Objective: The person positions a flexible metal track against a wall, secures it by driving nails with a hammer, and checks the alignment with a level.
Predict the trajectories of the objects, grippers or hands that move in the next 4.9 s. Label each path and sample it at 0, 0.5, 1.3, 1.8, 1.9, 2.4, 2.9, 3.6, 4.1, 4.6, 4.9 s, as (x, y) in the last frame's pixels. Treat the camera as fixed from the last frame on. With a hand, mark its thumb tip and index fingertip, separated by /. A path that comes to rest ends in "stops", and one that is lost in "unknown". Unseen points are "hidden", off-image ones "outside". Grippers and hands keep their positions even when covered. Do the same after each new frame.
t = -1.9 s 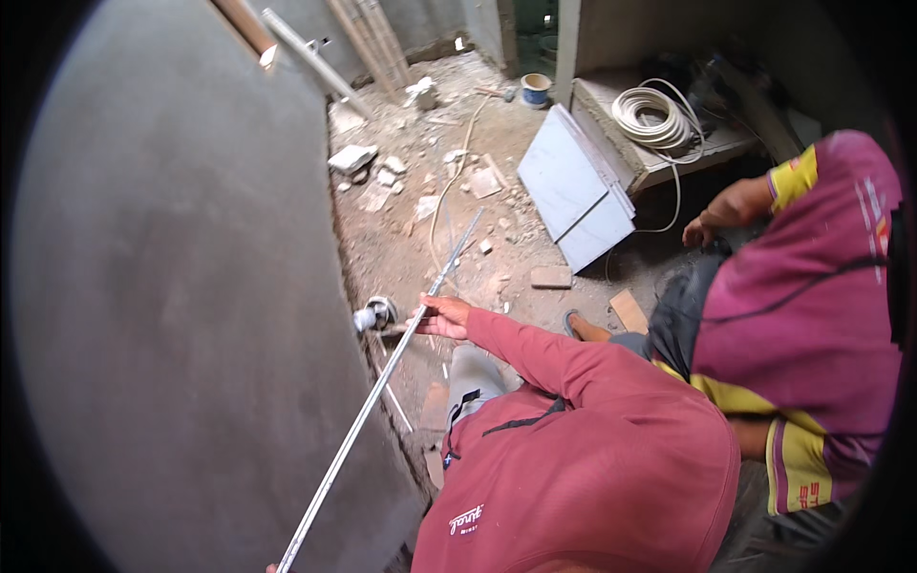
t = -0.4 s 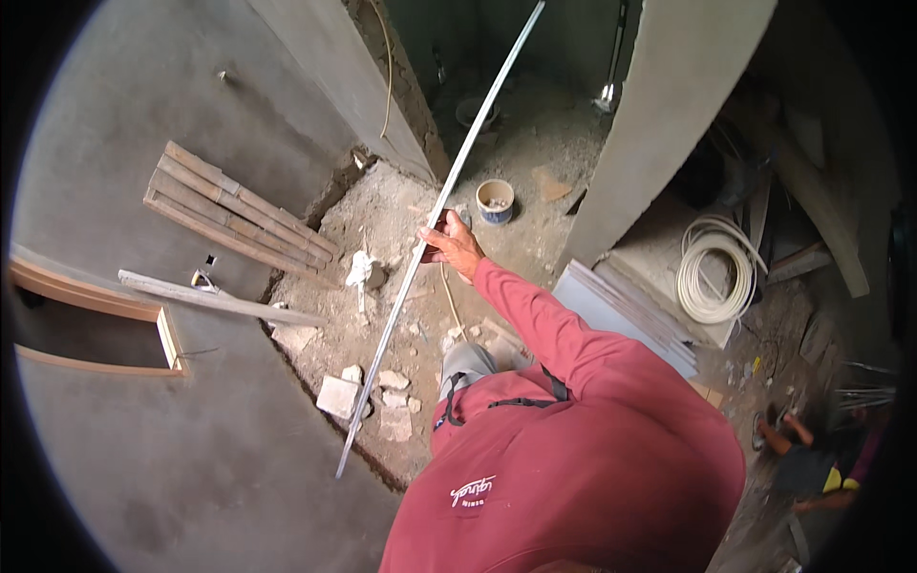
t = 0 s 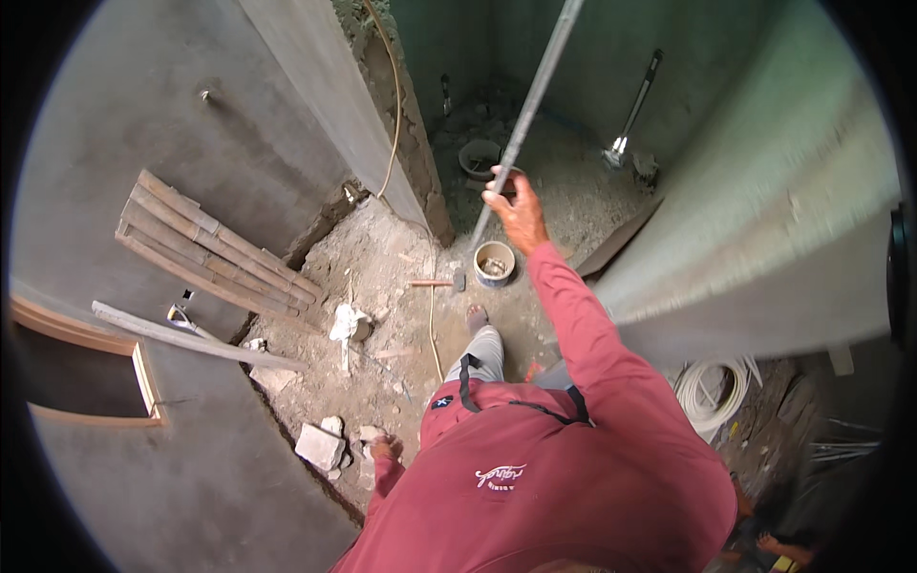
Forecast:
long silver metal track: (516, 140) (602, 88) (579, 40) (510, 23) (499, 22) (481, 24) (482, 39) (480, 62) (459, 101) (432, 106) (450, 100)
white bucket of tools: (480, 158) (480, 158) (480, 158) (480, 158) (480, 158) (480, 158) (480, 158) (480, 158) (480, 158) (469, 180) (462, 211)
left hand: (385, 432)/(388, 431) (420, 325)/(422, 329) (491, 211)/(490, 219) (501, 88)/(501, 94) (494, 64)/(496, 71) (504, 91)/(498, 97) (527, 118)/(527, 121) (516, 153)/(517, 156) (508, 200)/(511, 210) (480, 205)/(479, 207) (469, 228)/(467, 238)
right hand: (490, 196)/(499, 175) (583, 94)/(594, 87) (581, 33)/(584, 37) (524, 10)/(525, 13) (512, 9)/(512, 11) (490, 12)/(491, 15) (485, 29)/(485, 32) (489, 50)/(488, 53) (481, 49)/(475, 53) (476, 55)/(470, 55) (484, 62)/(474, 61)

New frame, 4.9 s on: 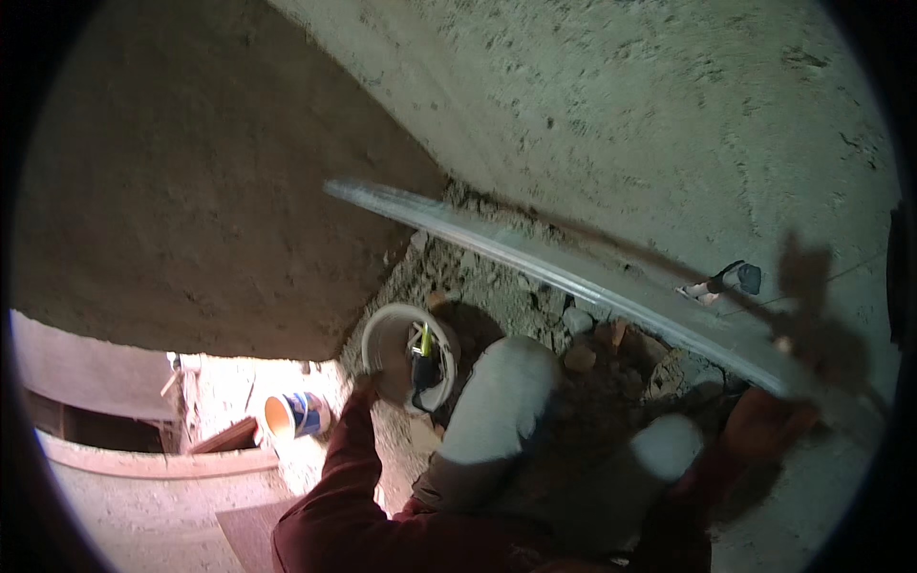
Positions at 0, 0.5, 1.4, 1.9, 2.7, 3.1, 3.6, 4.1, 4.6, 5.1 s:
long silver metal track: (623, 294) (632, 264) (519, 194) (544, 126) (565, 113) (635, 107) (637, 137) (654, 159) (651, 183) (663, 172)
left hand: (385, 373)/(381, 368) (434, 217)/(472, 218) (394, 143)/(412, 143) (400, 59)/(411, 70) (397, 30)/(412, 51) (376, 78)/(369, 80) (376, 104)/(383, 102) (379, 135)/(381, 133) (485, 114)/(498, 121) (512, 110)/(505, 108)
right hand: (813, 426)/(825, 367) (801, 429)/(819, 392) (778, 428)/(793, 425) (755, 416)/(752, 382) (794, 395)/(793, 354) (817, 389)/(811, 348) (798, 398)/(802, 363) (808, 325)/(801, 297) (803, 287)/(795, 271) (822, 260)/(809, 243)

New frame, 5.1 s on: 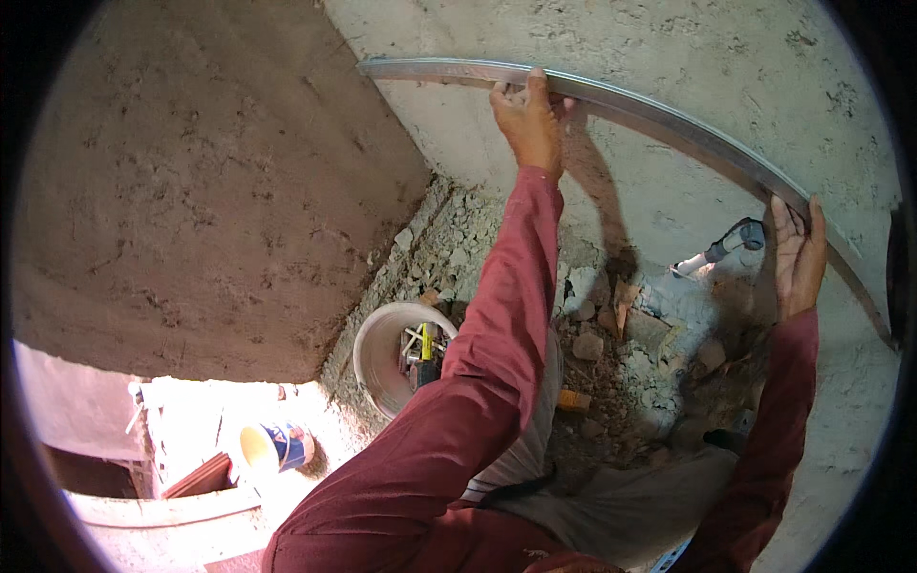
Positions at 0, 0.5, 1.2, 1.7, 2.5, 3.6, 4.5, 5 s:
long silver metal track: (681, 132) (693, 135) (722, 150) (738, 151) (795, 111) hidden hidden hidden
left hand: (536, 69)/(517, 73) (534, 70)/(512, 77) (512, 82)/(502, 75) (542, 77)/(544, 82) (581, 92)/(557, 83) (507, 155)/(480, 131) (550, 59)/(518, 27) outside
right hand: (815, 203)/(799, 193) (811, 202)/(796, 193) (793, 175)/(775, 178) (777, 160)/(758, 163) (879, 167)/(858, 158) unknown

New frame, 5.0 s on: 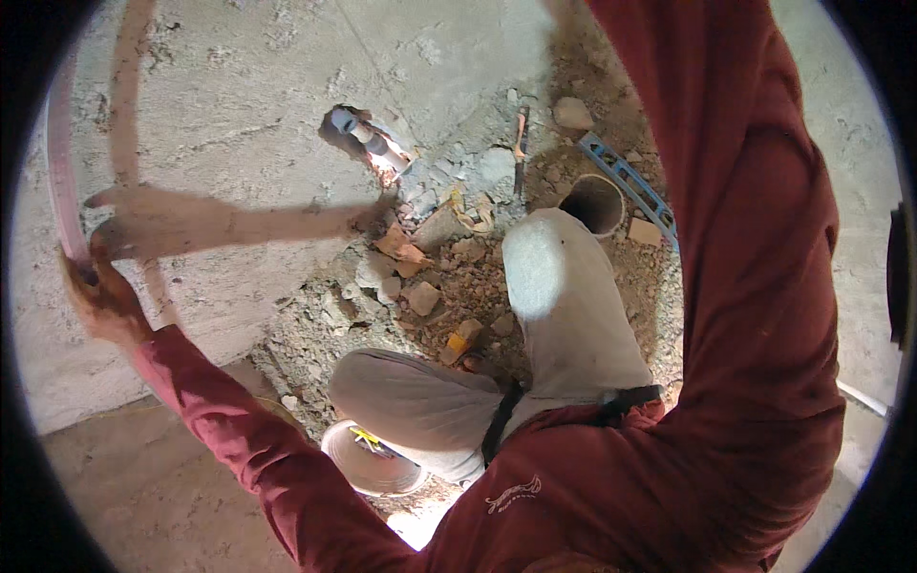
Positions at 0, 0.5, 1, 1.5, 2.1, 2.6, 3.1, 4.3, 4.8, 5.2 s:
long silver metal track: hidden (115, 77) outside (301, 19) (333, 54) (333, 46) (329, 42) (305, 64) (311, 60) (271, 95)
left hand: (93, 237)/(68, 249) (115, 288)/(92, 287) (125, 303)/(102, 307) (131, 327)/(131, 315) (160, 317)/(160, 311) (164, 319)/(163, 309) (162, 317)/(161, 306) (155, 323)/(154, 311) (162, 324)/(157, 313) (162, 264)/(172, 262)

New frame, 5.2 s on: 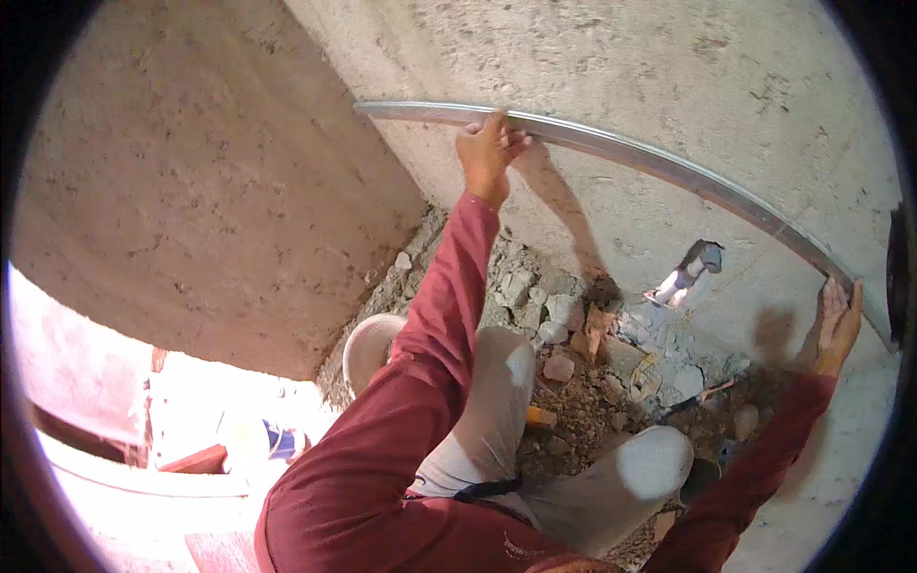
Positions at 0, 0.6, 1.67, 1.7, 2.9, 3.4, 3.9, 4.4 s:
long silver metal track: (688, 175) (659, 166) (654, 167) (653, 167) (663, 168) (686, 182) (749, 213) (751, 210)
left hand: (500, 118)/(503, 128) (499, 118)/(498, 129) (500, 119)/(489, 132) (500, 120)/(488, 132) (500, 117)/(500, 128) (623, 193)/(549, 153) (627, 182)/(535, 146) (648, 173)/(547, 139)
right hand: (853, 290)/(842, 285) (860, 281)/(852, 282) (861, 281)/(854, 285) (860, 281)/(853, 284) (859, 286)/(857, 280) (854, 278)/(840, 279) (843, 254)/(824, 254) (843, 253)/(823, 252)

